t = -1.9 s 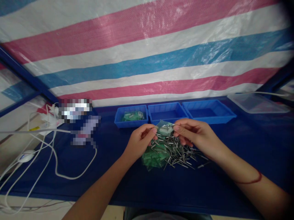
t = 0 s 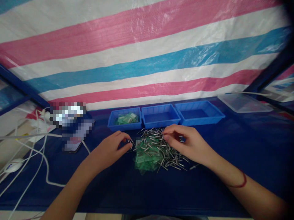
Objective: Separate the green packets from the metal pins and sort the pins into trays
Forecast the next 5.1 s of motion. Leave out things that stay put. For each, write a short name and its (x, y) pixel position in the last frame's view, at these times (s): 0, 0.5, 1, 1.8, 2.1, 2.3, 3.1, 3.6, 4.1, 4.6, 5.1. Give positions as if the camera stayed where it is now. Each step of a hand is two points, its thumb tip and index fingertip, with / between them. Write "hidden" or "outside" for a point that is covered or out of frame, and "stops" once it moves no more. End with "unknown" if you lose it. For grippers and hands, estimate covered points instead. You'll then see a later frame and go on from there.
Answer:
green plastic packet: hidden hidden (141, 154) (149, 143) (156, 136) (155, 137) (161, 130) (157, 135) (137, 116) (114, 115) hidden
left hand: (132, 142)/(132, 139) (143, 175)/(141, 148) (143, 170)/(140, 146) (146, 171)/(135, 142) (158, 197)/(157, 161) (161, 183)/(159, 154) (152, 134)/(152, 137) (147, 133)/(150, 134) (128, 121)/(127, 116) (108, 115)/(110, 113) (120, 119)/(122, 118)
right hand: (164, 139)/(162, 138) (144, 170)/(144, 165) (146, 161)/(143, 161) (159, 140)/(156, 140) (164, 134)/(162, 136) (164, 134)/(161, 135) (168, 130)/(165, 128) (166, 134)/(161, 133) (169, 132)/(166, 122) (168, 132)/(167, 122) (156, 156)/(153, 150)

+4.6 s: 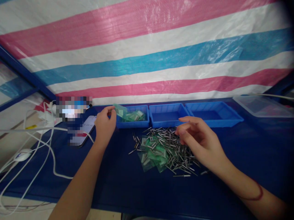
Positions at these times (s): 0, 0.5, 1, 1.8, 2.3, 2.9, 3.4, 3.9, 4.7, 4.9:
green plastic packet: hidden hidden hidden (157, 152) (159, 148) (165, 136) (166, 133) (167, 135) (132, 113) (134, 114)
left hand: (115, 111)/(116, 108) (127, 115)/(128, 114) (153, 136)/(155, 136) (172, 171)/(169, 148) (169, 159)/(167, 145) (158, 136)/(157, 139) (156, 133)/(157, 134) (158, 136)/(159, 132) (126, 114)/(127, 111) (128, 116)/(128, 114)
right hand: (181, 132)/(179, 121) (166, 157)/(162, 150) (155, 170)/(154, 165) (162, 160)/(167, 165) (170, 150)/(167, 150) (170, 143)/(167, 142) (172, 139)/(171, 144) (175, 136)/(171, 132) (178, 133)/(178, 123) (175, 135)/(173, 130)

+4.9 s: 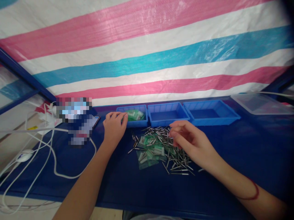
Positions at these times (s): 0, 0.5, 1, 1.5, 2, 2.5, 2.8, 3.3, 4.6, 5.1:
green plastic packet: (147, 159) (147, 159) (146, 153) (160, 135) (160, 129) (161, 131) (148, 117) (139, 113) hidden hidden
green plastic packet: hidden hidden hidden (154, 157) (154, 157) (154, 157) (154, 157) (154, 157) (162, 137) (163, 131)
left hand: (127, 116)/(127, 114) (144, 127)/(147, 124) (147, 128)/(150, 127) (149, 129)/(155, 134) (151, 130)/(152, 133) (152, 130)/(155, 128) (138, 121)/(139, 117) (139, 116)/(138, 115) (154, 135)/(156, 135) (154, 134)/(155, 135)
right hand: (172, 134)/(171, 129) (153, 166)/(149, 160) (156, 157)/(152, 158) (170, 136)/(168, 137) (170, 133)/(167, 137) (172, 133)/(167, 130) (173, 132)/(173, 123) (168, 139)/(166, 138) (172, 137)/(169, 137) (170, 136)/(167, 134)

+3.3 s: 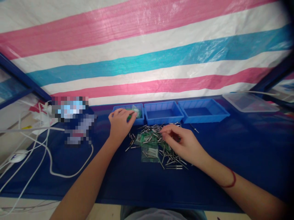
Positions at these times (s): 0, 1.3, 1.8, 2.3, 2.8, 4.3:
green plastic packet: (150, 153) (157, 134) (158, 128) (159, 131) (158, 128) (123, 113)
left hand: (135, 114)/(135, 114) (150, 133)/(152, 132) (149, 131)/(151, 132) (149, 131)/(153, 130) (150, 130)/(151, 123) (150, 140)/(152, 133)
right hand: (163, 136)/(161, 135) (166, 134)/(164, 134) (165, 133)/(162, 131) (169, 129)/(163, 128) (167, 131)/(168, 121) (155, 144)/(154, 142)

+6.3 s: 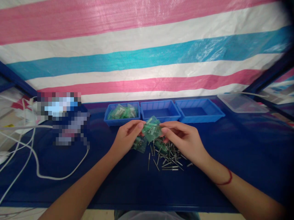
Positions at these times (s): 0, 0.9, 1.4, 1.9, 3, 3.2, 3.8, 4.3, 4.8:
green plastic packet: (152, 129) (120, 112) (119, 112) (119, 112) (119, 112) (119, 112) (119, 112) (119, 112) hidden
green plastic packet: (160, 145) (160, 145) (162, 147) (160, 145) (158, 131) (155, 129) (155, 125) (155, 127) (115, 110)
left hand: (143, 124)/(146, 125) (114, 112)/(116, 110) (143, 131)/(146, 128) (159, 157)/(155, 151) (149, 133)/(150, 134) (146, 130)/(146, 133) (144, 127)/(148, 125) (148, 131)/(149, 123) (106, 108)/(107, 103)
right hand: (162, 131)/(160, 128) (166, 130)/(162, 128) (161, 151)/(165, 148) (164, 149)/(166, 149) (166, 128)/(165, 131) (166, 125)/(164, 132) (167, 126)/(161, 125) (165, 128)/(162, 123) (165, 128)/(162, 120)

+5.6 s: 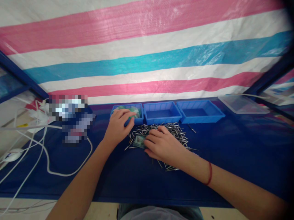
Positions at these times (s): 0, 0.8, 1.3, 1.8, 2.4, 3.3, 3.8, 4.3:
green plastic packet: (140, 141) (158, 126) (156, 124) (155, 125) (153, 122) (120, 102) (124, 112) hidden
left hand: (133, 119)/(136, 115) (152, 132)/(149, 138) (148, 128)/(150, 131) (149, 129)/(150, 121) (145, 125)/(145, 125) (115, 108)/(115, 105) (127, 112)/(127, 106) (135, 105)/(133, 103)
right hand: (146, 149)/(148, 147) (166, 120)/(165, 124) (165, 123)/(161, 122) (162, 126)/(162, 124) (165, 125)/(165, 116) (162, 129)/(161, 119) (161, 130)/(160, 120) (167, 130)/(164, 132)

